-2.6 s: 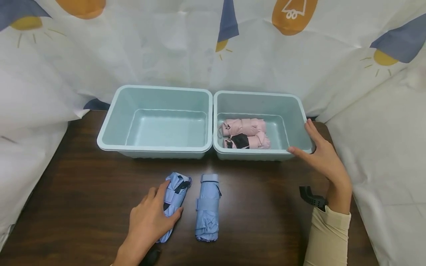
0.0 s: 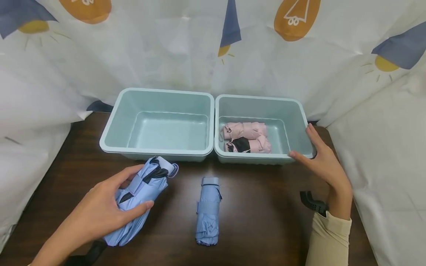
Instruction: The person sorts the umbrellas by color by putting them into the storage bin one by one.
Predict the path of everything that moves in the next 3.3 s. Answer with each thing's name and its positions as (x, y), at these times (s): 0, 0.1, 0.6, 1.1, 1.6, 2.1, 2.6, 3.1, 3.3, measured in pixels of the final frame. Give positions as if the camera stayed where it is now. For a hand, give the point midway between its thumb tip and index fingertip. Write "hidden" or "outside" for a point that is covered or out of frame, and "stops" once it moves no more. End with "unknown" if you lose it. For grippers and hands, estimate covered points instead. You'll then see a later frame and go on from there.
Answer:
blue folded umbrella with black patches: (139, 199) (139, 198) (140, 194) (139, 186) (142, 172) (143, 154) (148, 134) (151, 119) (153, 116)
left hand: (140, 187) (140, 186) (143, 181) (142, 172) (147, 160) (150, 142) (153, 123) (156, 110) (158, 109)

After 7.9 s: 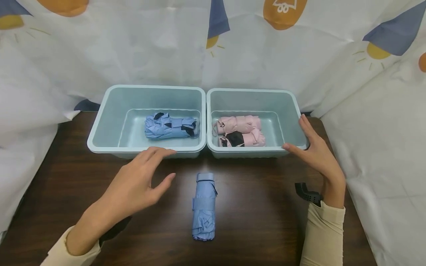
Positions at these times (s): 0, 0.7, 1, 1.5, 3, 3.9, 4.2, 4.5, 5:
plain blue folded umbrella: (204, 207) (204, 207) (204, 207) (206, 206) (210, 208) (210, 210) (208, 212) (203, 212) (193, 214)
left hand: (166, 166) (187, 183) (192, 187) (203, 195) (208, 200) (209, 205) (208, 207) (204, 207) (196, 207)

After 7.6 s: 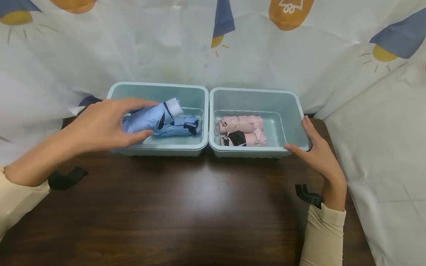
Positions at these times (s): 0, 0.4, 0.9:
plain blue folded umbrella: (142, 123) (138, 111) (132, 101)
left hand: (145, 120) (140, 107) (132, 92)

